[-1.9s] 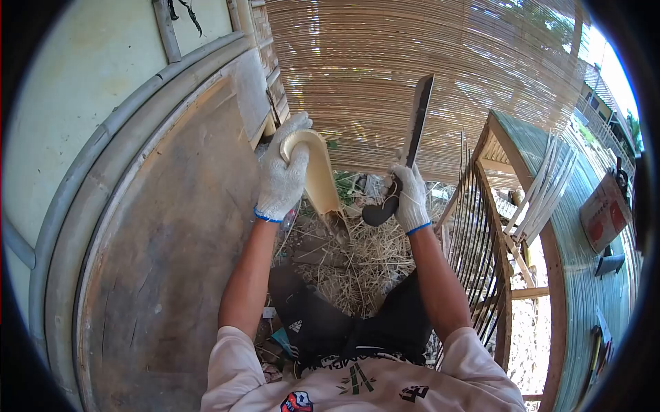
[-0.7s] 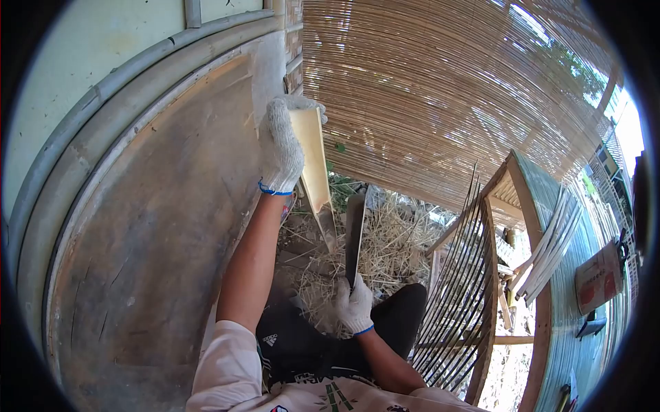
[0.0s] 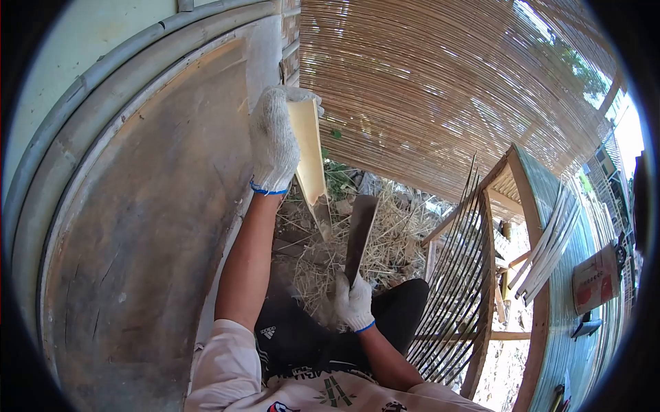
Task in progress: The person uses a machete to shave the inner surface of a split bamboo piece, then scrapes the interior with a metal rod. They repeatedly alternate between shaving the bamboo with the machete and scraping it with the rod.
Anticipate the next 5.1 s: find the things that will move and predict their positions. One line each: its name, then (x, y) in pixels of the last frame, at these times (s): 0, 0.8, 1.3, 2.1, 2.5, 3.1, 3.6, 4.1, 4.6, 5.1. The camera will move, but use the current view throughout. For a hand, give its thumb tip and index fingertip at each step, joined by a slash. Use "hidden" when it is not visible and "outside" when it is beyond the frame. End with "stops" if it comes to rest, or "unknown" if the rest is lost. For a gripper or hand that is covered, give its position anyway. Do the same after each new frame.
split bamboo piece: (310, 167) (303, 161) (300, 159) (292, 153) (320, 152) (334, 154) (332, 159) (332, 151) stops
machete with dark handle: (357, 250) (356, 255) (327, 239) (325, 234) (337, 240) (384, 246) (370, 227) (380, 223) (368, 223) (362, 228)
left hand: (282, 97)/(303, 100) (274, 88)/(294, 93) (271, 90)/(284, 97) (262, 80)/(280, 92) (320, 72)/(335, 93) (353, 73)/(363, 94) (353, 78)/(365, 103) (341, 63)/(352, 85) (340, 74)/(351, 98) (335, 70)/(346, 89)
right hand: (339, 276)/(340, 273) (331, 271)/(330, 272) (328, 266)/(334, 277) (330, 262)/(333, 266) (342, 274)/(345, 272) (369, 257)/(370, 254) (379, 250)/(385, 251) (375, 248)/(377, 250) (380, 244)/(386, 246) (367, 250)/(372, 252)

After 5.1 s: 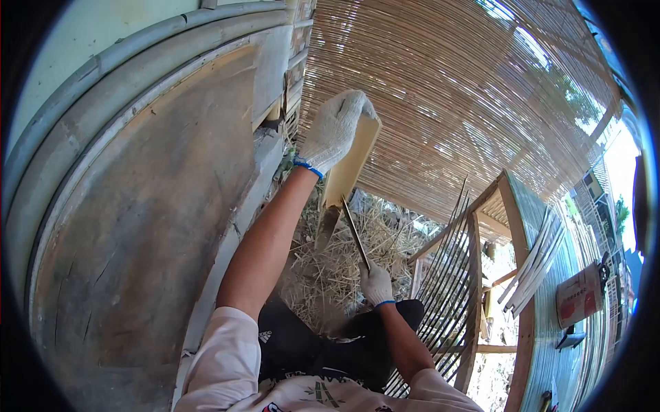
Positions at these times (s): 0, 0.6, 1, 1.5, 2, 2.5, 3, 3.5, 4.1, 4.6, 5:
split bamboo piece: (346, 172) (330, 177) (336, 173) (329, 169) (342, 179) (332, 178) (331, 177) (346, 186) (340, 186) stops
machete with dark handle: (359, 244) (368, 242) (357, 244) (355, 261) (355, 251) (361, 250) (360, 252) (365, 244) (381, 259) (364, 249) (371, 258)
left hand: (361, 94)/(367, 113) (349, 106)/(348, 133) (339, 93)/(347, 115) (329, 90)/(336, 111) (356, 103)/(359, 128) (333, 92)/(343, 116) (337, 94)/(341, 117) (367, 112)/(366, 137) (353, 106)/(356, 131) stops
right hand: (363, 265)/(367, 267) (380, 260)/(385, 258) (358, 268)/(362, 271) (355, 286)/(358, 289) (356, 277)/(360, 282) (360, 275)/(363, 277) (362, 276)/(365, 279) (368, 264)/(371, 265) (370, 273)/(368, 275) (361, 266)/(362, 268) (361, 268)/(362, 272)

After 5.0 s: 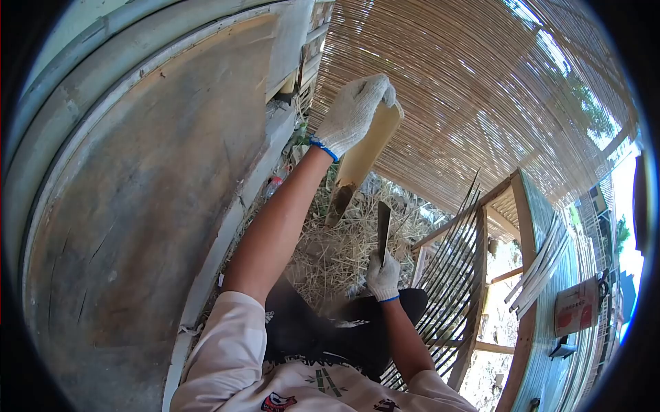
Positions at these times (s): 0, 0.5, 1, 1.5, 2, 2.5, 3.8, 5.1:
split bamboo piece: (360, 161) (362, 163) (354, 162) (353, 161) (330, 160) (322, 164) (318, 176) (333, 184)
machete with dark handle: (383, 242) (371, 226) (371, 229) (371, 232) (366, 237) (343, 244) (334, 241) (334, 249)
left hand: (386, 81)/(384, 104) (385, 81)/(384, 106) (365, 72)/(364, 94) (368, 77)/(363, 97) (318, 84)/(313, 83) (278, 92)/(276, 85) (252, 107)/(295, 118) (274, 123)/(311, 129)
right hand: (372, 252)/(372, 256) (373, 247)/(376, 250) (375, 249)/(379, 253) (371, 250)/(374, 254) (362, 260)/(364, 266) (342, 261)/(345, 256) (339, 262)/(342, 271) (338, 273)/(339, 276)

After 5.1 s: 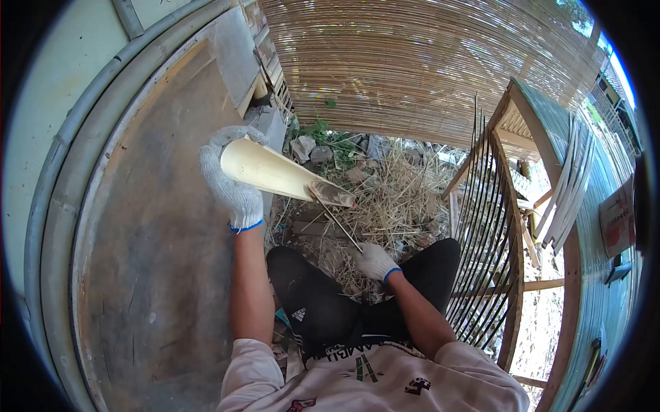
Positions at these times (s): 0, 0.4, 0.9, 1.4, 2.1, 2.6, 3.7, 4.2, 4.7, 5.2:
split bamboo piece: (283, 175) (281, 173) (275, 179) (265, 185) (269, 188) (271, 187) (283, 193) (267, 206) (267, 206) (280, 201)
left hand: (204, 149)/(240, 136) (201, 141)/(241, 129) (194, 152)/(235, 142) (184, 159)/(223, 144) (187, 171)/(225, 156) (192, 171)/(228, 151) (193, 178)/(233, 164) (189, 208)/(198, 181) (201, 199)/(215, 180) (212, 188)/(225, 175)
right hand: (354, 251)/(358, 253) (349, 253)/(353, 253) (352, 248)/(364, 256) (349, 249)/(354, 253) (351, 255)/(357, 259) (348, 257)/(355, 262) (346, 249)/(345, 265) (352, 258)/(354, 259) (352, 250)/(358, 257) (351, 256)/(350, 257)

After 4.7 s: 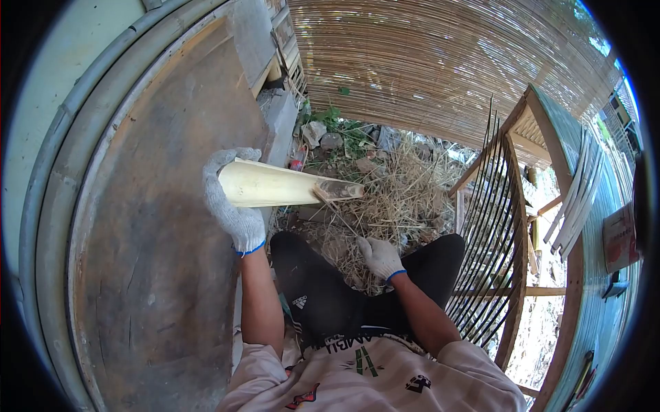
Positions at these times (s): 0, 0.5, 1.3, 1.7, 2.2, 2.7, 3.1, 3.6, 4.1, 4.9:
split bamboo piece: (286, 187) (299, 183) (301, 181) (305, 179) (303, 170) (304, 165) (305, 167) (309, 168) (310, 171) (310, 164)
left hand: (215, 176)/(231, 156) (227, 164)/(242, 152) (223, 161)/(245, 148) (227, 156)/(250, 143) (229, 146)/(253, 131) (230, 141)/(255, 127) (231, 142)/(256, 128) (229, 139)/(253, 125) (235, 141)/(262, 127) (224, 136)/(251, 121)
right hand: (361, 240)/(366, 247) (361, 245)/(359, 246) (361, 238)/(362, 245) (360, 243)/(361, 243) (359, 237)/(360, 241) (360, 235)/(363, 241) (358, 236)/(361, 244) (362, 233)/(361, 242) (368, 238)/(368, 247) (351, 231)/(347, 238)

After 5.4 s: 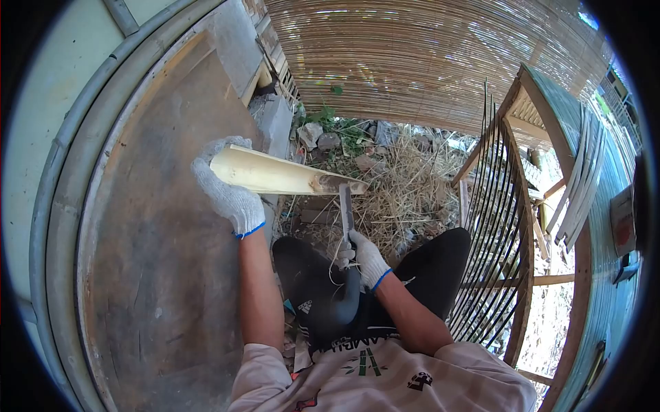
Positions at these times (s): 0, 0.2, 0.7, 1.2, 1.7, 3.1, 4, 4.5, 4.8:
split bamboo piece: (284, 176) (282, 177) (276, 180) (274, 182) stops
machete with dark handle: (349, 239) (341, 239) (350, 242) (333, 245) (337, 240) (335, 245) stops
left hand: (194, 163)/(218, 144) (200, 166)/(222, 146) (195, 171)/(216, 150) (193, 172)/(214, 152) (192, 172)/(212, 152) (191, 178)/(210, 161) (189, 182)/(211, 161) (186, 178)/(207, 158) (192, 179)/(210, 158)
right hand: (345, 230)/(342, 238) (346, 234)/(343, 241) (353, 233)/(349, 240) (338, 237)/(333, 247) (341, 235)/(338, 242) (340, 240)/(336, 249) (341, 244)/(336, 253) (344, 253)/(337, 260) (338, 248)/(334, 258)

